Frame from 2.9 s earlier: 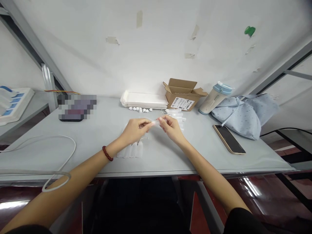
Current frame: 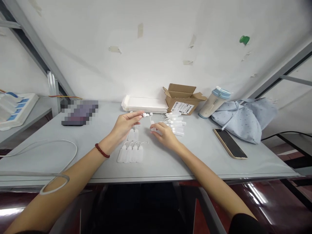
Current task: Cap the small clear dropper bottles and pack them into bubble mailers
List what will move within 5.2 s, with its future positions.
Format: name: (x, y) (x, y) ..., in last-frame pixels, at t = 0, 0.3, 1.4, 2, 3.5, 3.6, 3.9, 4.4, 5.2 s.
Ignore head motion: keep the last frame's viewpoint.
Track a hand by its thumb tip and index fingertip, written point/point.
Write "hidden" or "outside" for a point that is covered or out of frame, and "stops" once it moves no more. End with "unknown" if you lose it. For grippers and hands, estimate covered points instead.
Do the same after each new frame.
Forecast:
white needle-tip cap: (144, 114) (147, 119) (149, 124) (149, 126) stops
left hand: (143, 116)/(144, 113) (147, 119)/(148, 116) (149, 123)/(144, 122) (151, 124)/(149, 125) (155, 128)/(151, 129) (155, 130)/(151, 128) (154, 133)/(152, 128) (153, 124)/(147, 132) (154, 129)/(151, 129)
right hand: (152, 131)/(149, 130) (152, 131)/(150, 131) (154, 129)/(155, 128) (155, 128)/(157, 128) (157, 127)/(158, 126) (157, 126)/(158, 126) (157, 126)/(159, 126) (155, 126)/(156, 125) (158, 122)/(158, 126)

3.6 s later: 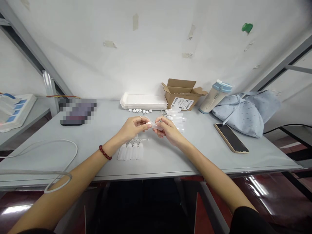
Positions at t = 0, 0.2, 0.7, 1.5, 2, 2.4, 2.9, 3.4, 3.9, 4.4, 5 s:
small clear dropper bottle: (156, 125) (155, 125) (154, 123) (154, 123) (154, 124) (155, 124) (155, 125) (166, 111) (174, 111) hidden hidden
white needle-tip cap: (150, 124) (149, 125) (149, 123) (149, 125) (150, 126) (151, 125) (151, 127) (161, 110) (169, 111) hidden hidden
left hand: (154, 126)/(151, 125) (153, 129)/(151, 125) (152, 121)/(147, 129) (153, 125)/(151, 126) (154, 125)/(151, 132) (153, 127)/(152, 132) (153, 129)/(151, 132) (135, 112)/(137, 114) (131, 113)/(135, 112) (128, 114)/(131, 110) (121, 112)/(123, 109)
right hand: (156, 123)/(157, 123) (156, 123)/(158, 123) (154, 122)/(155, 122) (157, 119)/(157, 122) (158, 118)/(157, 122) (158, 117)/(157, 123) (157, 118)/(157, 124) (169, 111)/(168, 109) (177, 110)/(178, 107) (180, 108)/(178, 105) (149, 132)/(145, 131)

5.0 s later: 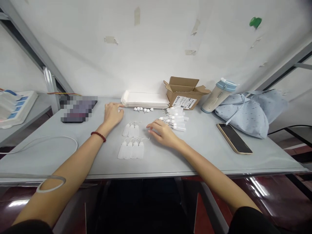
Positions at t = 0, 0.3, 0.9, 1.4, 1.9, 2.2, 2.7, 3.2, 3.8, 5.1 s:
small clear dropper bottle: (141, 150) (141, 150) (145, 151) (155, 126) (154, 125) (152, 125) (153, 125) (155, 126) (155, 126) (155, 123)
white needle-tip cap: (120, 109) (124, 113) (132, 112) (140, 118) (147, 121) (148, 121) (150, 122) (151, 124) (152, 125) (148, 123)
left hand: (122, 110)/(124, 107) (125, 114)/(129, 111) (135, 114)/(134, 111) (142, 115)/(140, 115) (151, 121)/(149, 118) (152, 121)/(150, 119) (153, 123)/(152, 121) (154, 125)/(153, 124) (154, 126)/(153, 125) (155, 126)/(152, 123)
right hand: (150, 131)/(146, 129) (148, 136)/(144, 136) (144, 151)/(140, 153) (155, 128)/(152, 126) (156, 131)/(150, 133) (155, 132)/(152, 137) (156, 130)/(154, 136) (158, 129)/(157, 133) (160, 128)/(159, 130) (157, 120)/(159, 122)

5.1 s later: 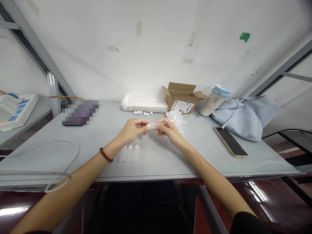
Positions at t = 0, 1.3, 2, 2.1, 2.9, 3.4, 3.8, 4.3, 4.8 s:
small clear dropper bottle: (154, 126) (154, 126) (155, 129) (155, 129) (155, 128) (156, 129) (158, 123) (173, 113) (173, 115)
white needle-tip cap: (148, 126) (149, 126) (151, 129) (151, 130) (150, 129) (151, 131) (154, 122) (167, 113) (167, 115)
left hand: (154, 129)/(151, 126) (154, 128)/(152, 132) (156, 130)/(152, 135) (155, 131)/(153, 134) (154, 125)/(147, 137) (154, 132)/(146, 139) (145, 119)/(145, 123) (133, 116)/(139, 114) (133, 115)/(139, 117)
right hand: (156, 124)/(158, 125) (157, 122)/(159, 125) (157, 122)/(161, 127) (157, 122)/(161, 127) (157, 122)/(158, 129) (156, 122)/(162, 133) (161, 117)/(161, 123) (178, 113)/(176, 111) (177, 118)/(175, 116)

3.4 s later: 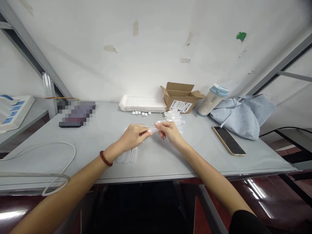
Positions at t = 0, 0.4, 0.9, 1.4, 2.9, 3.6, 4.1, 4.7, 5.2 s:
small clear dropper bottle: (154, 129) (157, 123) (171, 113) (171, 115) hidden hidden hidden hidden hidden
small clear dropper bottle: (133, 155) (133, 155) (133, 155) (133, 155) (133, 155) (140, 155) (145, 140) (150, 131) (149, 131)
white needle-tip cap: (150, 131) (152, 123) (166, 113) (166, 115) hidden hidden hidden hidden hidden
white needle-tip cap: hidden hidden hidden hidden (137, 120) (140, 121) (140, 121) (143, 124) (146, 126)
left hand: (152, 132)/(144, 139) (143, 120)/(144, 123) (132, 117)/(137, 115) (132, 115)/(137, 117) (139, 121)/(140, 119) (142, 122)/(142, 121) (143, 123)/(142, 121) (146, 125)/(145, 122) (148, 126)/(148, 126)
right hand: (155, 122)/(160, 133) (159, 118)/(159, 123) (176, 113)/(174, 110) (176, 118)/(173, 115) (139, 157)/(133, 155) (139, 155)/(137, 154) (142, 147)/(142, 145) (150, 137)/(147, 137) (152, 139)/(151, 138)

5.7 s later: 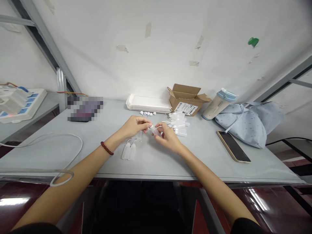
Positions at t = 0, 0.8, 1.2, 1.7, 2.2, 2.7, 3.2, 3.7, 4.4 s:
small clear dropper bottle: (156, 131) (154, 131) (156, 130) (158, 129) (158, 130) (160, 129) stops
white needle-tip cap: (151, 127) (151, 125) (151, 126) (152, 127) (153, 129) (147, 136) (140, 146) (140, 146) (146, 144)
left hand: (154, 125)/(152, 126) (154, 125)/(152, 126) (153, 126)/(152, 125) (156, 125)/(154, 128) (158, 132)/(155, 130) (158, 124)/(152, 134) (155, 132)/(153, 134) (141, 147)/(142, 145) (147, 145)/(148, 147)
right hand: (156, 136)/(155, 128) (155, 135)/(151, 121) (158, 130)/(156, 122) (161, 128)/(159, 123) (161, 127)/(159, 123) (161, 127)/(160, 123) stops

